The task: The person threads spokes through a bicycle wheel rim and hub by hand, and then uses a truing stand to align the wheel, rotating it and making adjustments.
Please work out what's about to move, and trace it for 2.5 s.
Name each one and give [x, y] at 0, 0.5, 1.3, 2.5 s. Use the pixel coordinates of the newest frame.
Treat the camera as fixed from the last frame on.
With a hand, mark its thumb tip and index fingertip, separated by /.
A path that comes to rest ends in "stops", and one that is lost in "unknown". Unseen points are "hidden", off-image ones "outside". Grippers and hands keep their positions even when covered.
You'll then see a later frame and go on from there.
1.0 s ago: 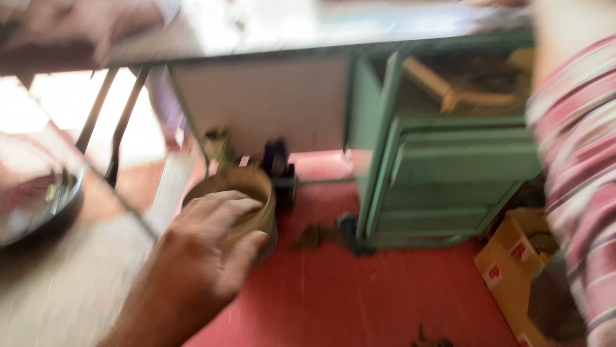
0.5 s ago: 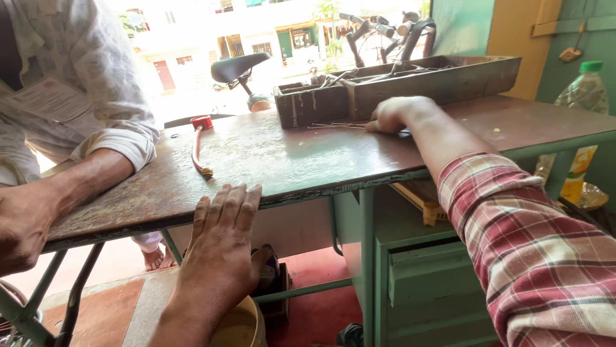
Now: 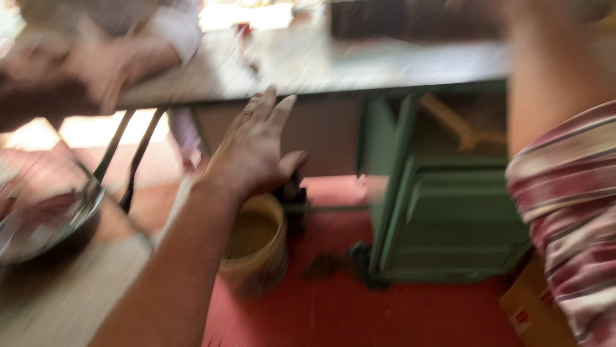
bunch of metal spokes: [260, 94] outside hidden outside
left hand: [302, 160]/[287, 96] outside unknown
right hand: [402, 41]/[399, 38] outside unknown

